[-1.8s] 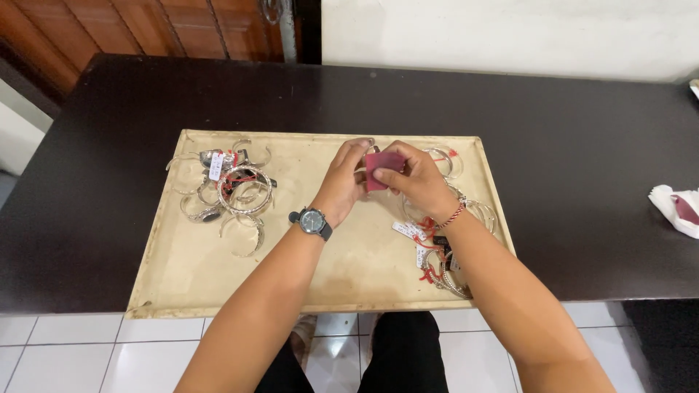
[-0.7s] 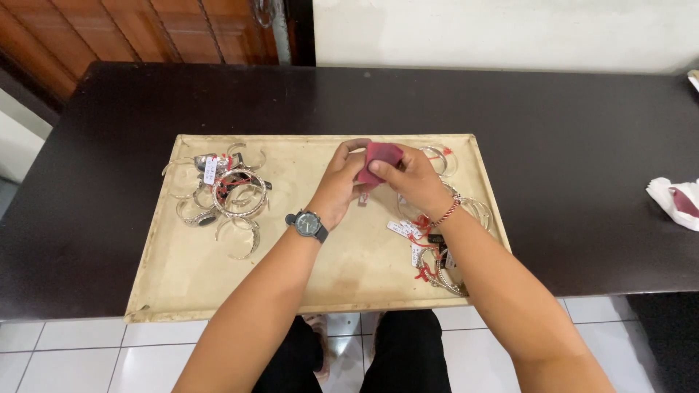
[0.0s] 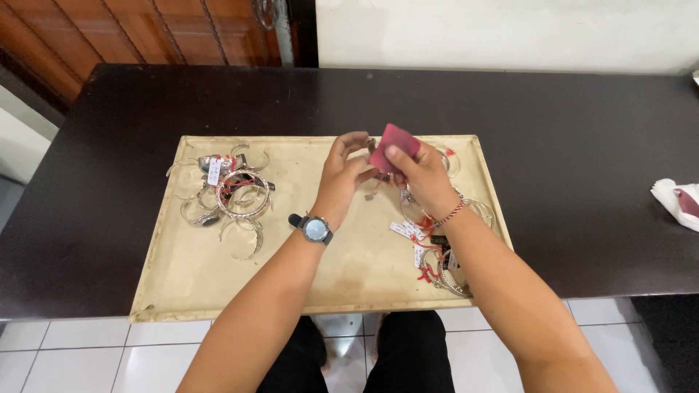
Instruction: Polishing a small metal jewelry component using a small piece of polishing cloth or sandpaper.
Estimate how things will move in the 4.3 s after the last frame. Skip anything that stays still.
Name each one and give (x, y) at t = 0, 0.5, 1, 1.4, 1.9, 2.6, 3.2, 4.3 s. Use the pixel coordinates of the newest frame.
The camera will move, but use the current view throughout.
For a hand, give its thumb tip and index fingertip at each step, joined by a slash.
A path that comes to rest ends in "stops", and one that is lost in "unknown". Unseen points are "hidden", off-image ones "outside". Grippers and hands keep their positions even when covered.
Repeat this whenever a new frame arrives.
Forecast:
silver cuff bracelet with green stone: (374, 158) (381, 163) (383, 161) (386, 165) (383, 160) (381, 161) (384, 167) (387, 154)
left hand: (368, 155)/(366, 134) (398, 180)/(384, 140) (398, 178)/(384, 134) (400, 179)/(386, 135) (394, 179)/(382, 133) (396, 181)/(386, 132) (395, 183)/(388, 135) (382, 169)/(386, 160)

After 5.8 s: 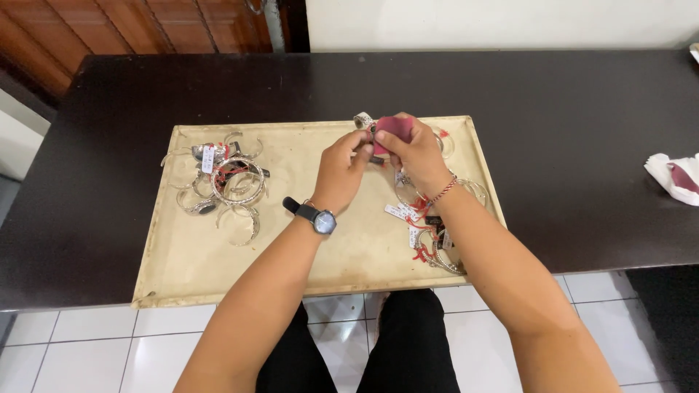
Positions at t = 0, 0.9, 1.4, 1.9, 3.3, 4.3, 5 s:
left hand: (370, 144)/(374, 141) (380, 158)/(377, 152) (378, 156)/(377, 151) (378, 150)/(375, 150) (368, 145)/(369, 132) (376, 150)/(378, 141) (369, 152)/(376, 139)

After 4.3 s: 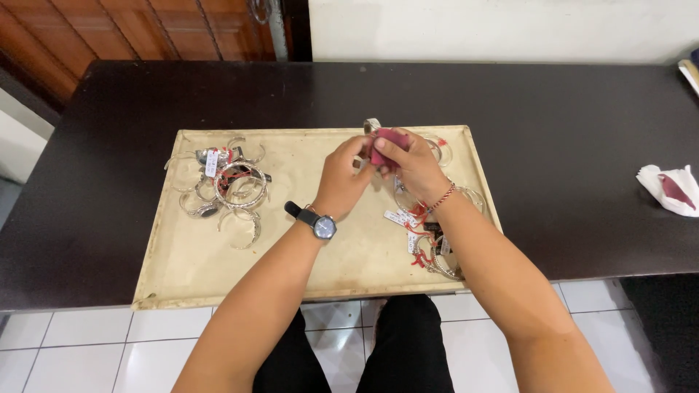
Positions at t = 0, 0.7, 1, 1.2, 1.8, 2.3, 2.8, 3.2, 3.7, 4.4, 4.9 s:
maroon polishing cloth: (389, 146) (388, 148) (384, 148) (389, 148) (386, 151) (386, 150) (386, 151) (385, 151) (383, 153) (381, 150) (412, 129)
silver cuff bracelet with green stone: (371, 130) (366, 134) (371, 140) (372, 135) (378, 135) (377, 136) (375, 137) (377, 136) (378, 133) (375, 137) (382, 139)
left hand: (376, 157)/(379, 148) (370, 159)/(377, 147) (377, 167)/(381, 154) (374, 158)/(378, 149) (380, 167)/(387, 155) (384, 168)/(385, 157) (384, 171)/(384, 159) (383, 170)/(382, 160) (377, 165)/(379, 156) (381, 167)/(383, 158) (376, 163)/(381, 155)
right hand: (376, 140)/(379, 144) (373, 144)/(380, 140) (373, 144)/(379, 147) (373, 144)/(378, 141) (374, 143)/(383, 147) (375, 144)/(384, 148) (373, 145)/(382, 149) (375, 145)/(384, 149) (374, 148)/(385, 145) (377, 141)/(384, 149) (411, 130)/(413, 133)

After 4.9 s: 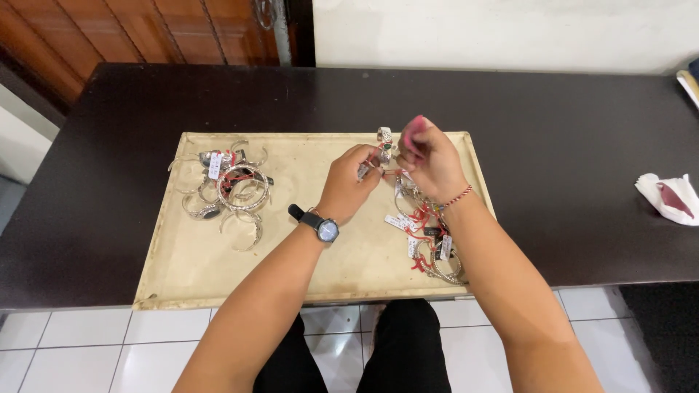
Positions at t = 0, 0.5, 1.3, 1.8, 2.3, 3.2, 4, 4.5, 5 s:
maroon polishing cloth: (414, 134) (388, 139) (392, 139) (390, 140) (390, 140) (395, 145) stops
silver cuff bracelet with green stone: (384, 144) (386, 162) (389, 163) stops
right hand: (413, 136)/(415, 138) (391, 136)/(396, 143) stops

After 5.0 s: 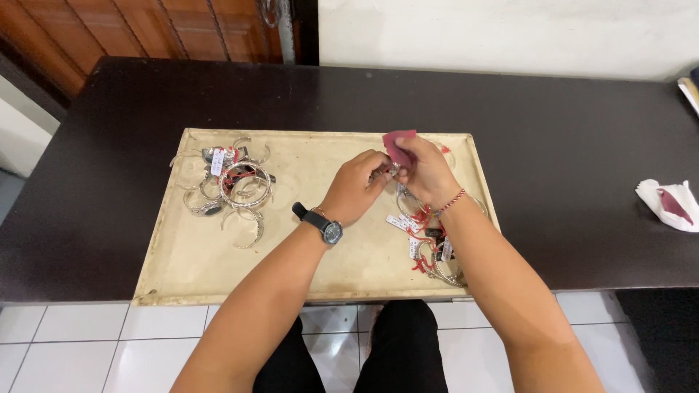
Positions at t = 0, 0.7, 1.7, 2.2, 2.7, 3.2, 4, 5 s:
silver cuff bracelet with green stone: (392, 167) (372, 136) (372, 138) (374, 135) (371, 136) (375, 135) stops
left hand: (388, 173)/(391, 168) (372, 156)/(378, 149) (380, 165)/(381, 152) (375, 165)/(381, 147) (376, 163)/(376, 141) (379, 162)/(383, 142) (380, 162)/(381, 136) (375, 161)/(373, 132)
right hand: (396, 141)/(400, 146) (381, 150)/(386, 143) (386, 146)/(386, 151) (376, 151)/(383, 149) (379, 146)/(384, 148) (381, 149)/(385, 152) (380, 149)/(384, 152) (386, 152)/(387, 146)

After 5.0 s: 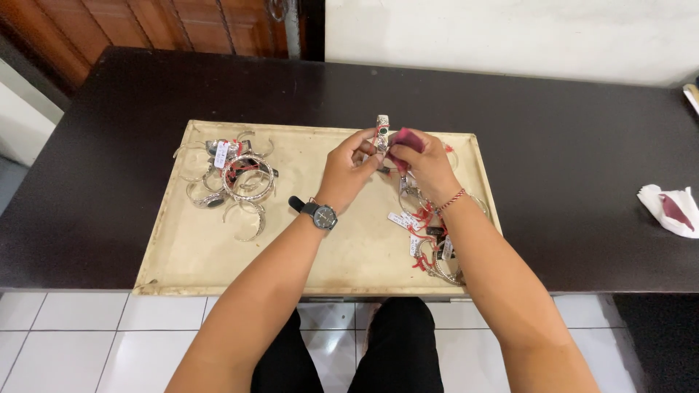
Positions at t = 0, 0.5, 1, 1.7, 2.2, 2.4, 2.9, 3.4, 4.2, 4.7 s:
maroon polishing cloth: (405, 146) (411, 145) (423, 131) (467, 117) (437, 141) (437, 141) (448, 120) (400, 144) (377, 150) (367, 148)
silver cuff bracelet with green stone: (381, 134) (352, 124) (246, 184) stops
thin silver bangle: hidden hidden hidden (433, 156) (433, 156) (429, 158) (439, 123) (384, 147) (358, 161) (351, 157)
left hand: (379, 158)/(378, 129) (341, 149)/(348, 136) (229, 190)/(237, 185) (346, 197)/(357, 188) (379, 197)/(383, 193) (379, 194)/(384, 192) (377, 183)/(383, 178) (376, 162)/(376, 158) (351, 147)/(363, 150) (340, 141)/(352, 136)
right hand: (389, 150)/(391, 144) (398, 149)/(395, 140) (413, 136)/(409, 129) (458, 118)/(455, 111) (440, 150)/(439, 142) (439, 151)/(440, 146) (435, 129)/(445, 129) (390, 145)/(392, 147) (364, 157)/(368, 145) (359, 153)/(365, 157)

